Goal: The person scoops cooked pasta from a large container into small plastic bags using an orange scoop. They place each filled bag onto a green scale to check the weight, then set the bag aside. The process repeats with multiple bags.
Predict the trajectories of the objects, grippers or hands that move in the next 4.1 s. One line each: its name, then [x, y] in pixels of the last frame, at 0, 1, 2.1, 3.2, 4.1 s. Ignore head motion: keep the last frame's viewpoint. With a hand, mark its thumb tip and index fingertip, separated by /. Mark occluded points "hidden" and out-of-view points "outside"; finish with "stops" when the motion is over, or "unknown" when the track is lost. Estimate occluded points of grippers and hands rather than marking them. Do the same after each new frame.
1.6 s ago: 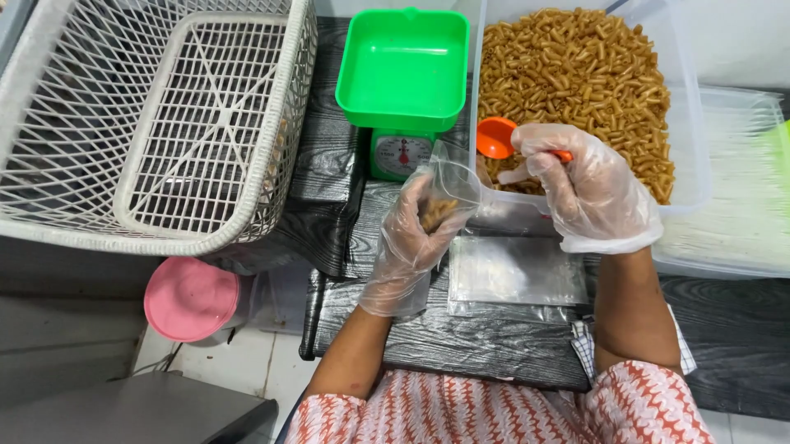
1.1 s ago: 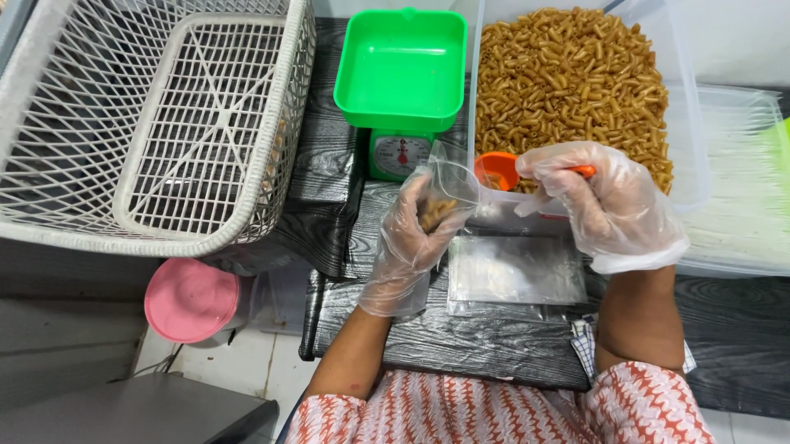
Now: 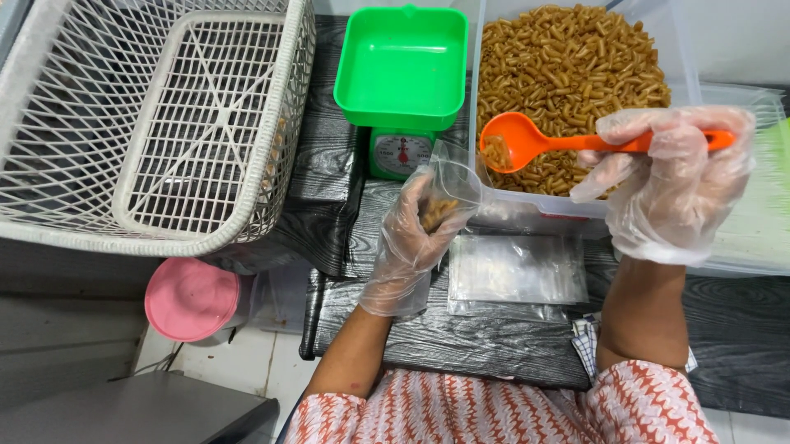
orange plastic scoop: [536, 142] [501, 137] [529, 160] [512, 145] [532, 150]
right hand: [672, 122]/[630, 148] [580, 238]/[573, 245] [573, 166]/[559, 160] [556, 142]/[546, 140] [640, 97]/[641, 107]

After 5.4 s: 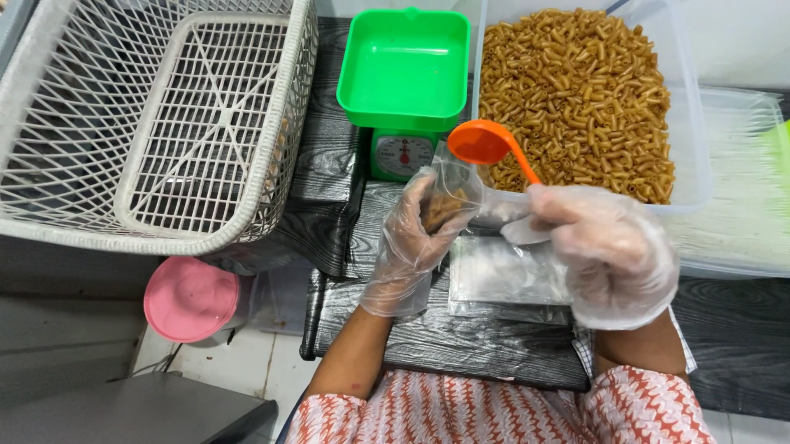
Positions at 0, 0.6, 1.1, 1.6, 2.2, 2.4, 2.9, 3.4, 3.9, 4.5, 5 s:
orange plastic scoop: [500, 139] [538, 165] [516, 178] [525, 164] [533, 136] [521, 136] [497, 136] [504, 139] [513, 171] [540, 150] [521, 142]
right hand: [551, 246]/[557, 236] [582, 164]/[569, 161] [562, 171]/[552, 173] [609, 114]/[609, 118] [658, 165]/[652, 161] [619, 222]/[605, 199] [563, 240]/[535, 197] [543, 166]/[526, 151] [574, 154]/[559, 161] [669, 118]/[661, 123] [639, 213]/[631, 188]

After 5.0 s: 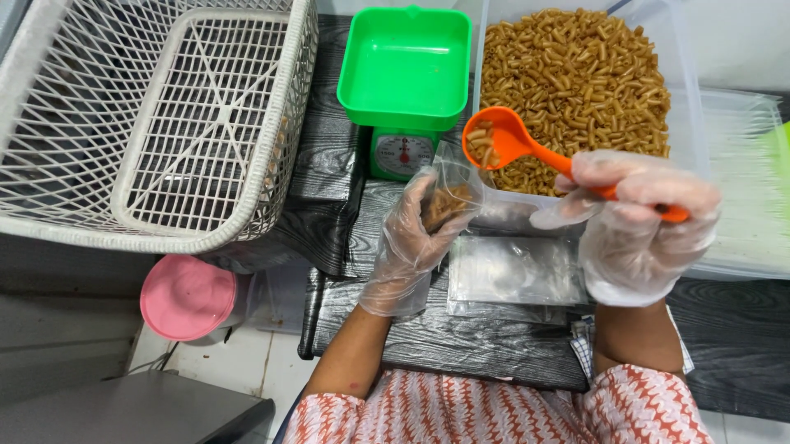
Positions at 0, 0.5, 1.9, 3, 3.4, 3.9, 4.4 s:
orange plastic scoop: [522, 142] [501, 144] [503, 176] [520, 177] [522, 147] [515, 170] [543, 139]
right hand: [639, 214]/[631, 189] [562, 246]/[569, 240] [553, 190]/[534, 184] [580, 146]/[574, 154] [579, 133]/[570, 133] [589, 127]/[587, 131] [671, 129]/[669, 126]

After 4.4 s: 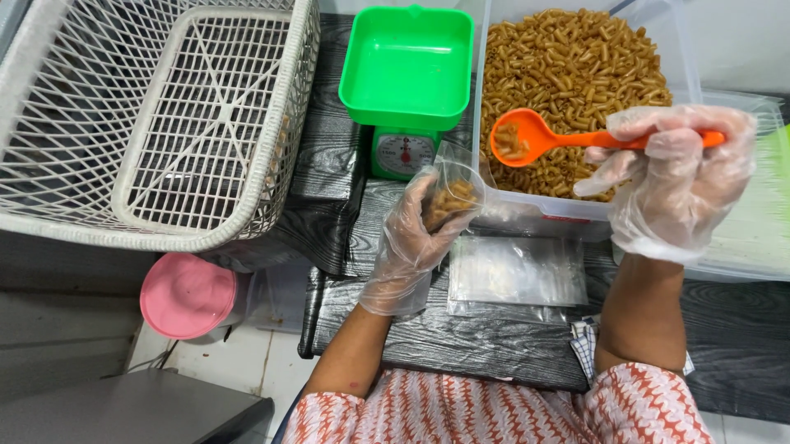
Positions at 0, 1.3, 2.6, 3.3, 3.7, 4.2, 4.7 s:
orange plastic scoop: [546, 139] [538, 105] [519, 166] stops
small clear plastic bag of pasta: [452, 197] [451, 199] [468, 225] [467, 230] [455, 228] [441, 95] [398, 65]
left hand: [467, 219]/[431, 172] [470, 218]/[428, 173] [484, 267]/[477, 214] [487, 264]/[484, 205] [473, 259]/[465, 220] [420, 95]/[374, 40] [365, 50]/[361, 64]
right hand: [675, 130]/[673, 126] [569, 164]/[534, 158] [504, 207]/[500, 207] [502, 209]/[501, 210] [500, 202]/[494, 201] [522, 97]/[509, 95] [437, 70]/[454, 63]

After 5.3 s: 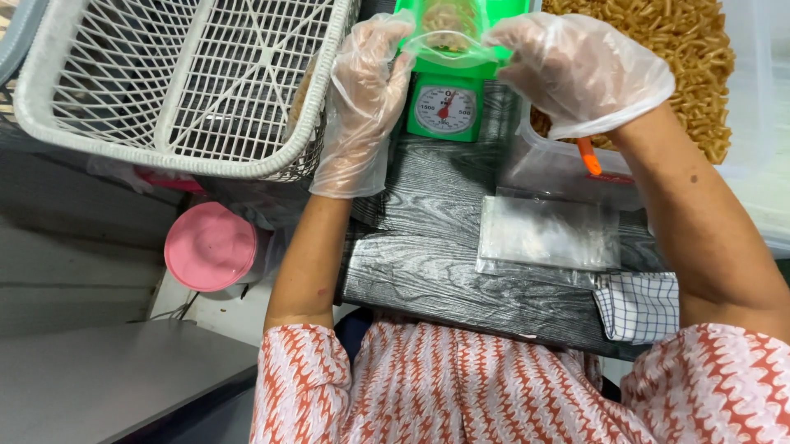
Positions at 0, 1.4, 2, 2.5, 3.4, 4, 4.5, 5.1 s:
orange plastic scoop: [586, 149] [548, 123] [584, 101] [592, 100] [583, 79] [531, 88] [509, 109] [610, 75]
small clear plastic bag of pasta: [448, 27] [458, 24] [477, 9] [473, 71] [468, 163] stops
left hand: [401, 52]/[407, 29] [411, 50]/[434, 50] [430, 10]/[432, 34] unknown
right hand: [506, 68]/[499, 35] [590, 109]/[566, 111] [616, 76]/[609, 77] [621, 61]/[618, 67] [626, 37]/[632, 43] [545, 78]/[543, 78] [522, 145]/[504, 127] [638, 100]/[644, 81]

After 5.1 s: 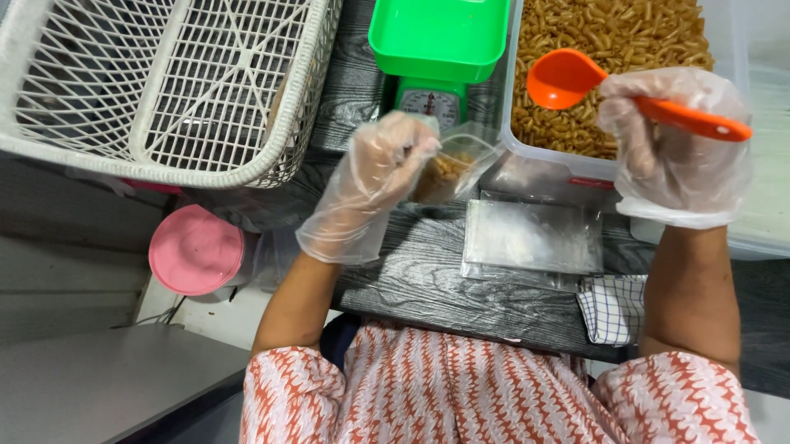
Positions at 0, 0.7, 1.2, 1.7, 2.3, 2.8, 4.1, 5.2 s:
orange plastic scoop: [590, 81] [605, 86] [600, 92] [588, 101] [569, 108] [556, 117] [548, 122] [548, 122]
small clear plastic bag of pasta: [447, 169] [448, 98] [448, 46] [459, 33] [463, 36] [459, 35] [461, 34] [485, 4]
right hand: [618, 107]/[624, 88] [637, 89]/[640, 85] [632, 94]/[636, 88] [613, 103]/[611, 96] [614, 90]/[619, 83] [644, 83]/[688, 57] [645, 83]/[651, 76] outside/[525, 9]

